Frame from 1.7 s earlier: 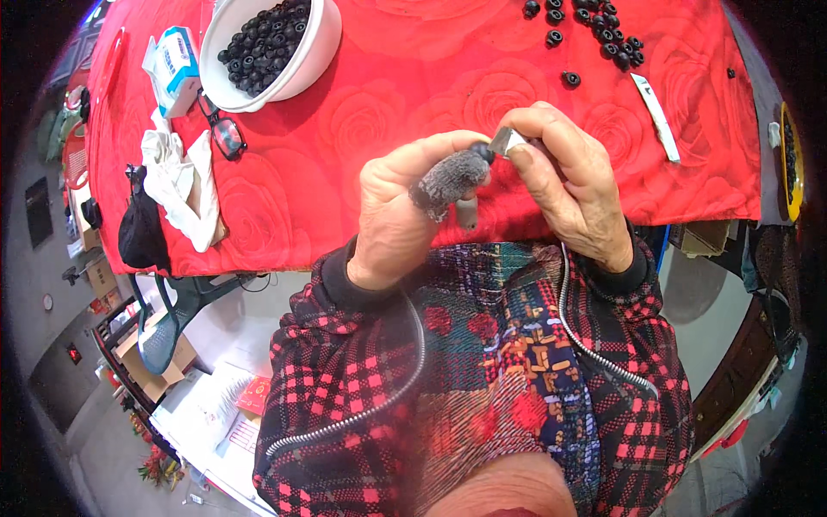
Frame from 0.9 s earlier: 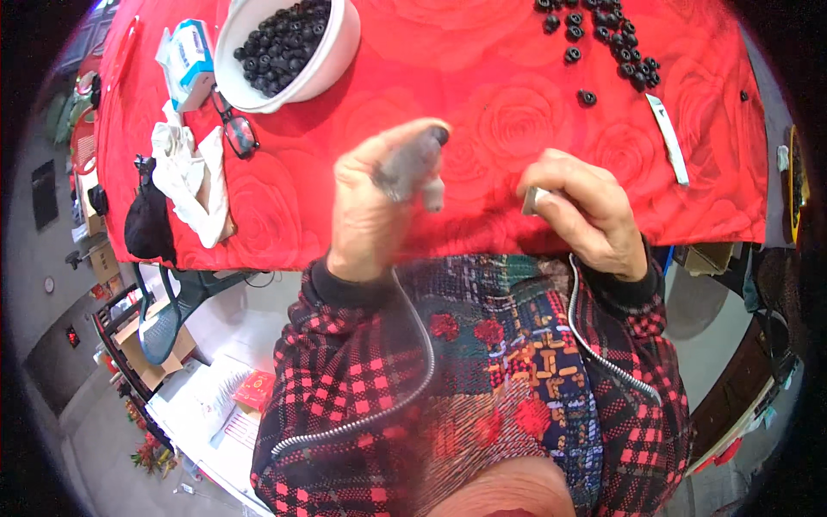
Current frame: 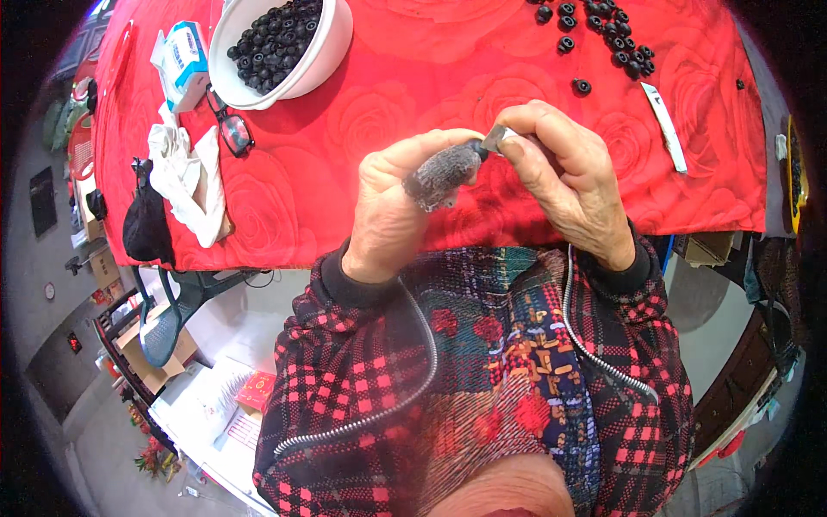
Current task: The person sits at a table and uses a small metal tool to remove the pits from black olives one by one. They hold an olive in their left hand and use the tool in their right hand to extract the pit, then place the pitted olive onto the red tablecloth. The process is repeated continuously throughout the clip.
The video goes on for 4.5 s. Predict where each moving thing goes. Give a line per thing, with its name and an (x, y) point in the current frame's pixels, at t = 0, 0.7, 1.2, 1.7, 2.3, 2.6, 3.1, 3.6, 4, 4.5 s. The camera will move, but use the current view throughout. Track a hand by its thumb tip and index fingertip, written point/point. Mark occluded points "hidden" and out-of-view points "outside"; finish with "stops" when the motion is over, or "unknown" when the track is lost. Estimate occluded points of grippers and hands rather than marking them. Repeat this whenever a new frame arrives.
small metal blade tool with white wrapped handle: (499, 137) (489, 150) (519, 143) (531, 233) (545, 181) (505, 159) (503, 159) (506, 249) (492, 144) (494, 158)
black olive: (478, 150) (474, 144) (482, 140) (490, 209) (487, 180) (491, 181) (492, 179) (453, 143) (485, 167) (491, 178)
left hand: (455, 159)/(476, 137) (452, 147)/(472, 134) (466, 156)/(467, 129) (454, 205)/(481, 189) (458, 194)/(485, 166) (460, 192)/(484, 162) (462, 179)/(487, 161) (440, 153)/(459, 138) (461, 173)/(483, 156) (468, 181)/(489, 164)
right hand: (505, 146)/(501, 131) (497, 167)/(493, 154) (474, 157)/(480, 132) (498, 229)/(480, 189) (530, 205)/(520, 160) (516, 165)/(506, 153) (514, 163)/(506, 154) (516, 226)/(507, 219) (504, 149)/(499, 140) (507, 158)/(500, 152)

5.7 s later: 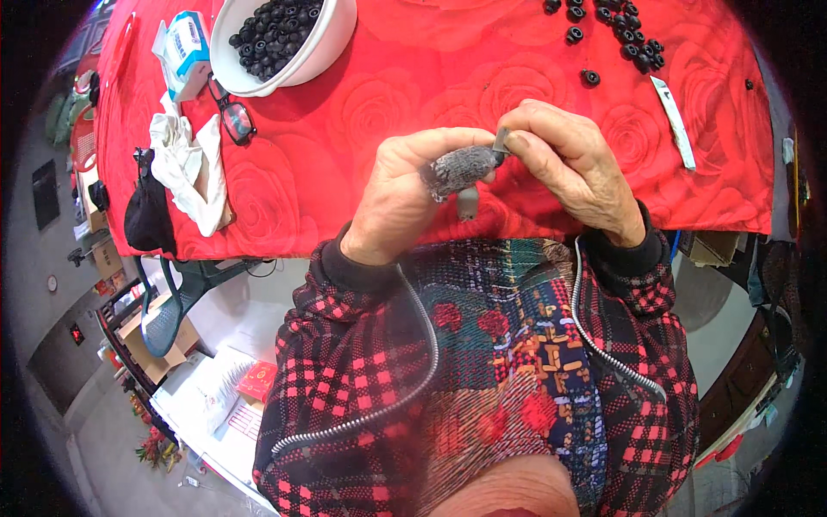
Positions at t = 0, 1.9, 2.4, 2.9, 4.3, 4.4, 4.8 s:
small metal blade tool with white wrapped handle: (501, 141) (589, 137) (585, 94) (536, 238) (534, 155) (531, 152) (522, 152)
black olive: (496, 156) (364, 104) hidden hidden hidden hidden hidden
black olive: (589, 78) (589, 78) (553, 135) (516, 189) (505, 167) stops
left hand: (469, 154)/(491, 139) (353, 110)/(350, 83) (255, 46)/(244, 29) (486, 197)/(493, 187) (482, 186)/(499, 158) (481, 182)/(499, 155) (480, 178)/(496, 150)
right hand: (512, 146)/(505, 141) (567, 129)/(564, 92) (576, 85)/(586, 74) (503, 214)/(481, 179) (534, 173)/(528, 143) (530, 169)/(526, 143) (526, 167)/(519, 140)

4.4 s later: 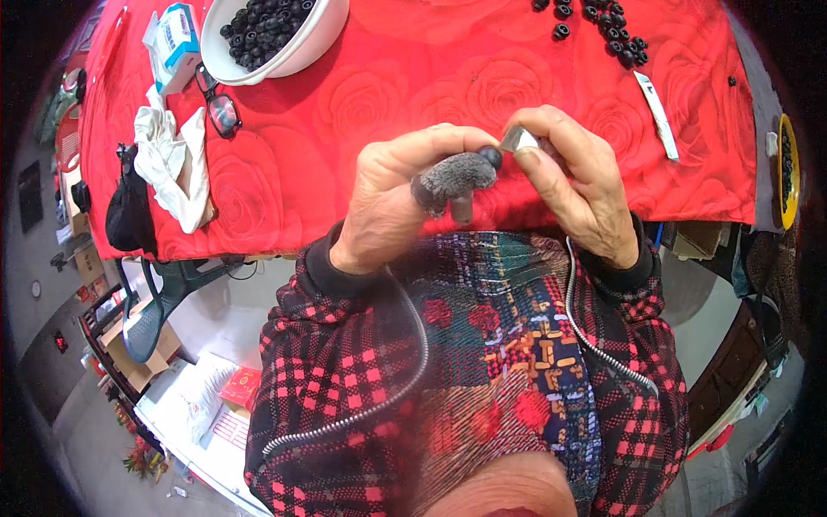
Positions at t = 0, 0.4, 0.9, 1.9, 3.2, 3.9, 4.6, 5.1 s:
small metal blade tool with white wrapped handle: (519, 140) (511, 139) (509, 138) (512, 173) (515, 142) (507, 149) (533, 146) (546, 213)
black olive: (490, 158) (486, 156) (487, 155) (466, 129) (490, 156) (480, 147) (485, 145) (494, 176)
left hand: (471, 167)/(487, 143) (470, 165)/(484, 138) (467, 158)/(484, 141) (447, 127)/(470, 117) (466, 164)/(489, 141) (445, 141)/(471, 122) (465, 157)/(475, 130) (478, 172)/(497, 167)
right hand: (519, 155)/(514, 131) (515, 154)/(507, 127) (514, 155)/(507, 128) (503, 189)/(493, 169) (518, 157)/(510, 118) (499, 186)/(495, 157) (485, 164)/(495, 132) (505, 200)/(496, 159)

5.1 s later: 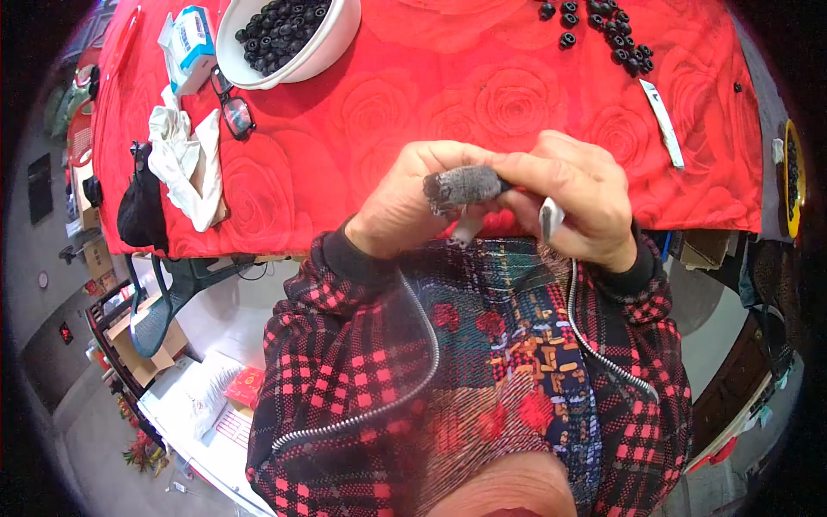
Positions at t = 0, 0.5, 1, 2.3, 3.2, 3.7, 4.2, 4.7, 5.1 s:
small metal blade tool with white wrapped handle: (550, 218) (539, 148) (516, 143) (508, 171) (498, 189) (560, 128) (591, 132) (568, 160) (569, 217)
black olive: (501, 182) (497, 163) (495, 158) (490, 150) (376, 102) hidden hidden hidden hidden
black olive: (567, 40) (567, 40) (567, 40) (567, 40) (567, 40) (567, 40) (552, 82) (528, 142) (516, 170)
left hand: (485, 178)/(505, 173) (475, 166)/(497, 148) (475, 167)/(494, 144) (460, 150)/(490, 135) (347, 111)/(359, 76) (344, 22)/outside (570, 52)/(566, 41) (498, 132)/(523, 137) (499, 194)/(515, 167)
right hand: (511, 205)/(502, 165) (542, 163)/(532, 128) (522, 156)/(518, 131) (507, 179)/(494, 128) (505, 177)/(487, 119) (561, 129)/(564, 96) (578, 126)/(588, 89) (522, 158)/(531, 127) (509, 187)/(524, 157)

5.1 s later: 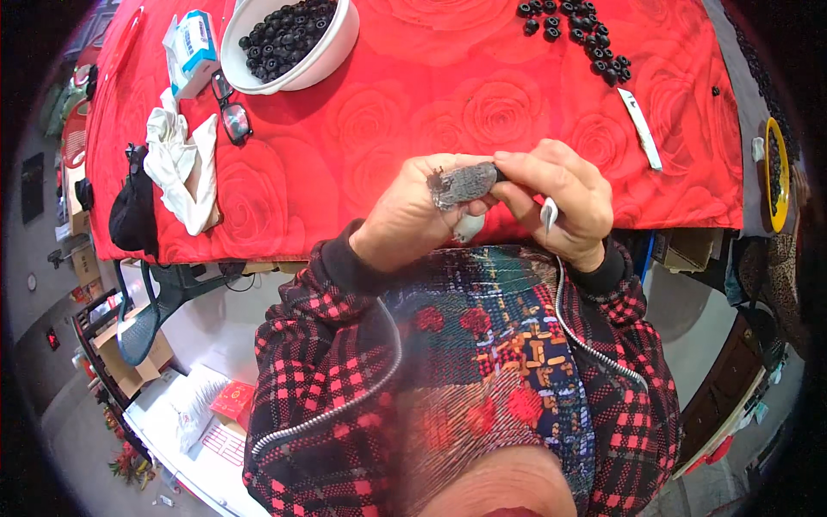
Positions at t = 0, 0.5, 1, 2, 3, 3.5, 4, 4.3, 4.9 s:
small metal blade tool with white wrapped handle: (549, 213) (545, 176) (515, 148) (513, 146) (510, 150) (502, 195) (523, 146) (528, 203) (536, 233)
black olive: (499, 172) (493, 166) (493, 160) (494, 156) (492, 158) (466, 122) (479, 142) (482, 181) (483, 158)
left hand: (483, 196)/(498, 171) (475, 177)/(495, 154) (468, 168)/(491, 146) (471, 173)/(493, 146) (467, 154)/(494, 152) (443, 126)/(478, 127) (470, 164)/(472, 126) (462, 179)/(484, 171) (466, 168)/(485, 149)
right hand: (493, 188)/(506, 159) (524, 192)/(525, 149) (514, 159)/(515, 138) (514, 157)/(509, 142) (513, 158)/(509, 140) (497, 205)/(492, 179) (474, 153)/(482, 135) (482, 192)/(482, 162) (490, 200)/(502, 164)

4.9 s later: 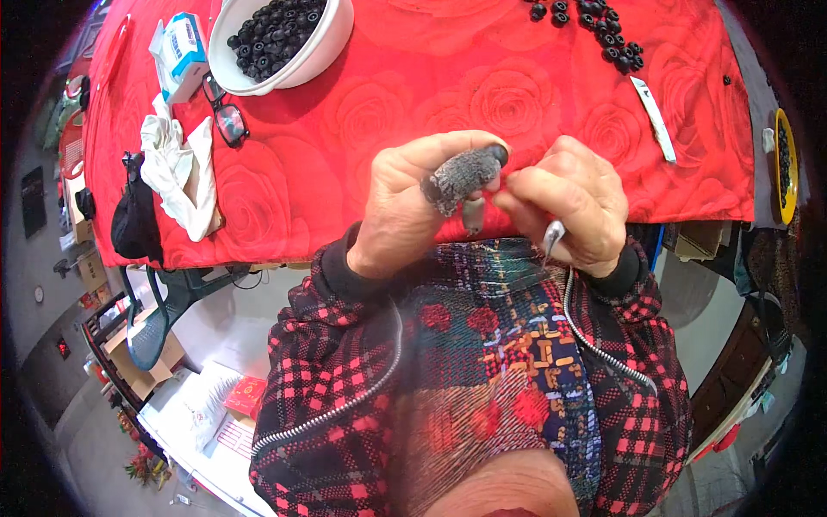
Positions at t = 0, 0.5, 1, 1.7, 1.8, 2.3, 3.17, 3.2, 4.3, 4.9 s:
small metal blade tool with white wrapped handle: (553, 237) (519, 143) (517, 142) (519, 148) (524, 154) (548, 187) (556, 194) (558, 179) (514, 150) (507, 143)
black olive: (496, 155) (495, 158) (496, 158) (501, 163) (500, 164) (476, 137) (494, 162) (495, 163) (501, 171) (494, 162)
left hand: (478, 167)/(497, 144) (474, 164)/(492, 140) (475, 160)/(493, 141) (478, 164)/(499, 151) (476, 165)/(499, 152) (458, 136)/(477, 128) (475, 182)/(493, 150) (473, 181)/(492, 152) (477, 167)/(501, 159) (469, 158)/(494, 149)
right hand: (504, 200)/(517, 163) (529, 155)/(517, 134) (527, 153)/(518, 130) (525, 159)/(516, 141) unknown

